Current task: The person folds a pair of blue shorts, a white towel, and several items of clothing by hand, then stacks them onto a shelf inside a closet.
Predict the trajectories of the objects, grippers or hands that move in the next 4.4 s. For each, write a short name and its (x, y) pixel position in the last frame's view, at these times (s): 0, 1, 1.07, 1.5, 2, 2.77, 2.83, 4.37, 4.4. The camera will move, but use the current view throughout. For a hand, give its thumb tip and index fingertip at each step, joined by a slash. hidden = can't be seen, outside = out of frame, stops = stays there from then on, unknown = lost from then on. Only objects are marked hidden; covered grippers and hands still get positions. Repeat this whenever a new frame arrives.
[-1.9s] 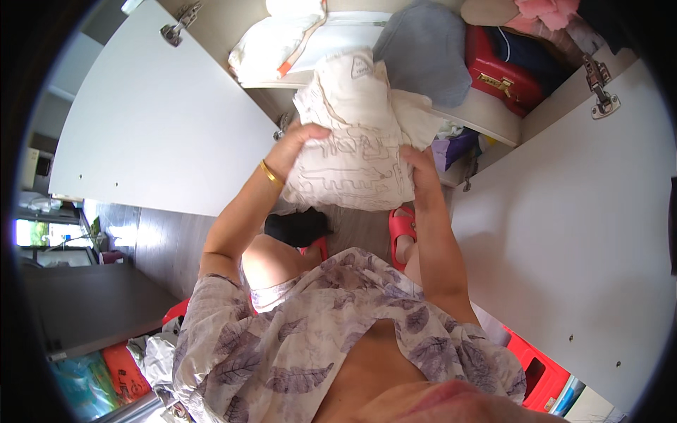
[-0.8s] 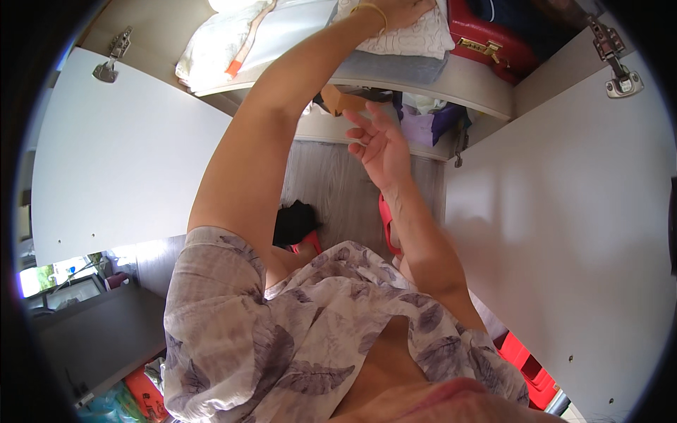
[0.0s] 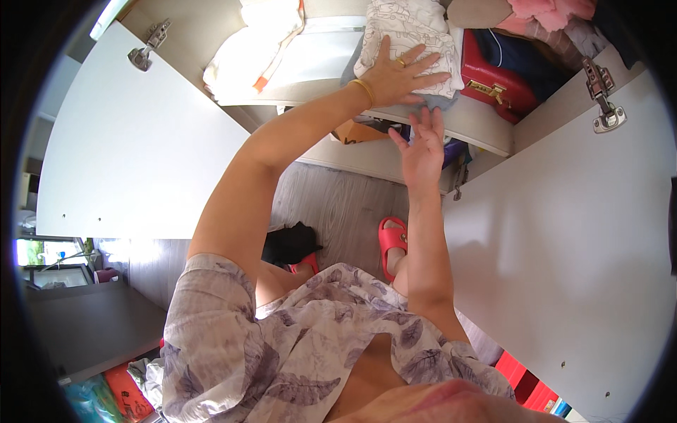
white patterned folded garment: (410, 51) (399, 74) stops
brown pants: hidden hidden (240, 252) (240, 252) (240, 252) (229, 277) (220, 284) (317, 326) (319, 323)
right hand: (424, 127)/(433, 111) (439, 141)/(439, 133) (436, 140)/(435, 133) (366, 155)/(362, 148) (332, 169)/(328, 163) (290, 186)/(289, 181) (275, 198)/(274, 193) (358, 248)/(340, 235) (365, 246)/(348, 233)

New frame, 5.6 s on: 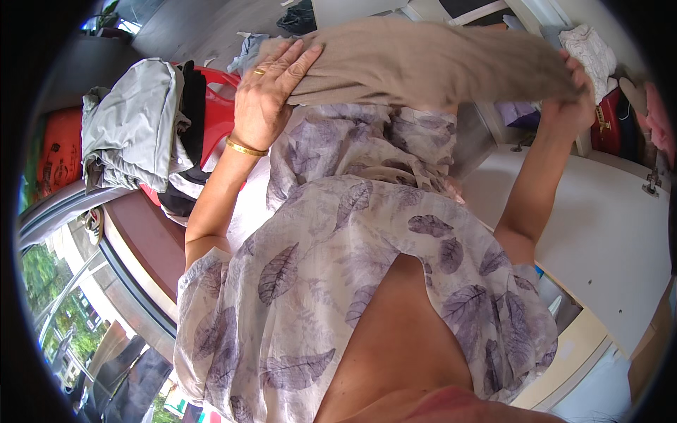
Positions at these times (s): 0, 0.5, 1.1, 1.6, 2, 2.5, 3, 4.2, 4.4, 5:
brown pants: (413, 66) (423, 105) (390, 99) (388, 92) (362, 85) (361, 93) (364, 96) (534, 106) (539, 110) (544, 117)
left hand: (284, 89)/(320, 49) (396, 112)/(410, 89) (325, 90)/(326, 91) (446, 113)/(437, 84) (379, 82)/(405, 76) (358, 90)/(383, 86) (318, 101)/(321, 95) (387, 72)/(390, 54) (429, 118)/(432, 102) (473, 55)/(481, 67)
right hand: (578, 82)/(573, 84) (471, 128)/(468, 109) (461, 128)/(447, 123) (496, 122)/(490, 112) (389, 60)/(417, 30) (408, 95)/(414, 82) (397, 91)/(395, 83) (544, 112)/(543, 93) (543, 119)/(545, 100) (557, 124)/(561, 104)

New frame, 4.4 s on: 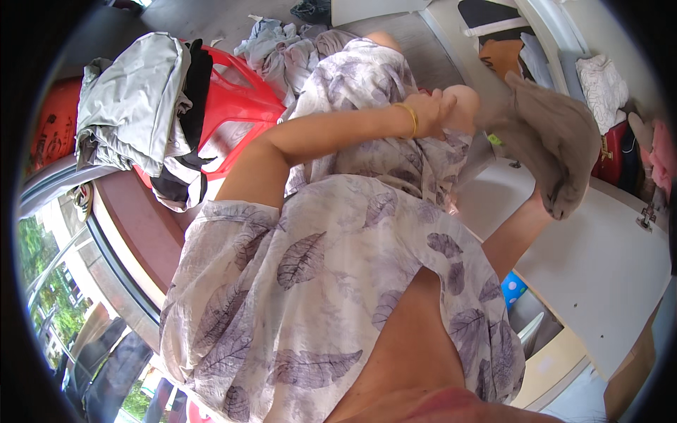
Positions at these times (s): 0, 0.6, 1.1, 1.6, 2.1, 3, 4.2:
brown pants: (550, 137) (554, 145) (445, 124) (415, 120) stops
black shorts: (352, 55) (352, 55) (352, 55) (352, 55) (371, 75) outside outside
left hand: (438, 128)/(443, 111) (492, 72)/(497, 85) (411, 85)/(422, 62) (366, 77)/(370, 79) (356, 83)/(343, 74) outside outside
right hand: (552, 146)/(556, 128) (565, 153)/(572, 134) (486, 155)/(495, 133) (463, 149)/(491, 134) (429, 140)/(437, 108) (432, 68)/(478, 23) outside

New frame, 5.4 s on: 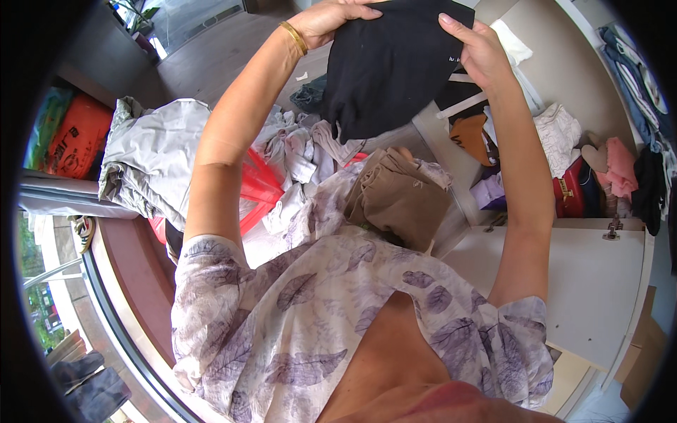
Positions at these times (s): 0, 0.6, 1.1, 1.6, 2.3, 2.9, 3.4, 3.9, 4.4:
black shorts: (389, 63) (399, 71) (408, 67) (416, 65) (400, 80) (440, 70) (445, 70) (399, 208) (393, 195)
left hand: (378, 17)/(395, 8) (393, 6)/(404, 4) (392, 19)/(396, 24) (391, 42)/(391, 35) (391, 54)/(389, 32) (391, 113)/(395, 104) (322, 42)/(324, 33) (287, 169)/(298, 163) (319, 171)/(329, 161)
right hand: (447, 21)/(437, 17) (468, 8)/(460, 6) (480, 7)/(471, 0) (476, 18)/(468, 11) (481, 5)/outside (498, 3)/outside (526, 28)/(519, 15) (481, 256)/(469, 243) (395, 263)/(375, 227)

